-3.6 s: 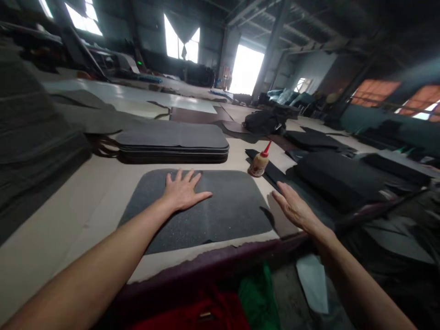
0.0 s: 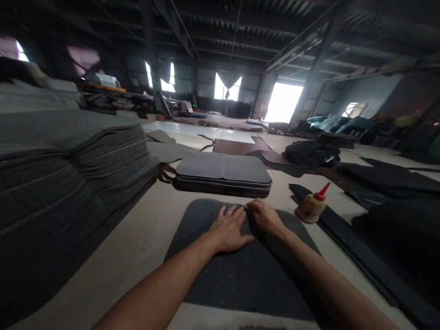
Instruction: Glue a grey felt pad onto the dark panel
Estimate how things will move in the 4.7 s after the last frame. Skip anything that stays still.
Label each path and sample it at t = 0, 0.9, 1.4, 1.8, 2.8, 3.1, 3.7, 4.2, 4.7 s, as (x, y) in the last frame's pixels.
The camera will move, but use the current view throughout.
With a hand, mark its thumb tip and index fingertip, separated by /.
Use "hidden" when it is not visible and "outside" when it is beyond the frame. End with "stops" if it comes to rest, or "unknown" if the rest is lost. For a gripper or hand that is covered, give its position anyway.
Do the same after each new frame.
left hand: (255, 239)/(248, 212) (248, 237)/(239, 201) (257, 247)/(246, 211) (260, 292)/(255, 251) (241, 327)/(255, 321) (227, 293)/(235, 263) (179, 287)/(182, 252) (253, 241)/(250, 221) (215, 231)/(210, 210)
right hand: (254, 209)/(245, 207) (237, 214)/(233, 204) (291, 253)/(299, 236) (291, 253)/(299, 236) (291, 253)/(298, 237) (293, 253)/(297, 237) (314, 295)/(299, 273) (266, 249)/(269, 227) (288, 248)/(299, 232)

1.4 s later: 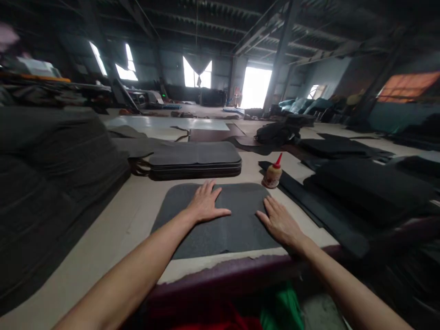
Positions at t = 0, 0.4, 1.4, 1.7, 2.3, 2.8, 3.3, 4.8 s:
grey felt pad on dark panel: (217, 215) (217, 215) (217, 215) (217, 215) (217, 215) (217, 215) (217, 215) (210, 160)
left hand: (230, 214)/(220, 190) (232, 242)/(229, 217) (217, 266)/(228, 261) (204, 247)/(210, 227) (165, 254)/(165, 231) (226, 211)/(224, 196) (194, 209)/(189, 195) (135, 136)/(148, 140)
right hand: (257, 214)/(264, 201) (257, 213)/(264, 201) (257, 213)/(263, 201) (258, 213)/(262, 201) (274, 238)/(265, 227) (237, 213)/(240, 198) (255, 210)/(264, 198) (267, 133)/(262, 136)

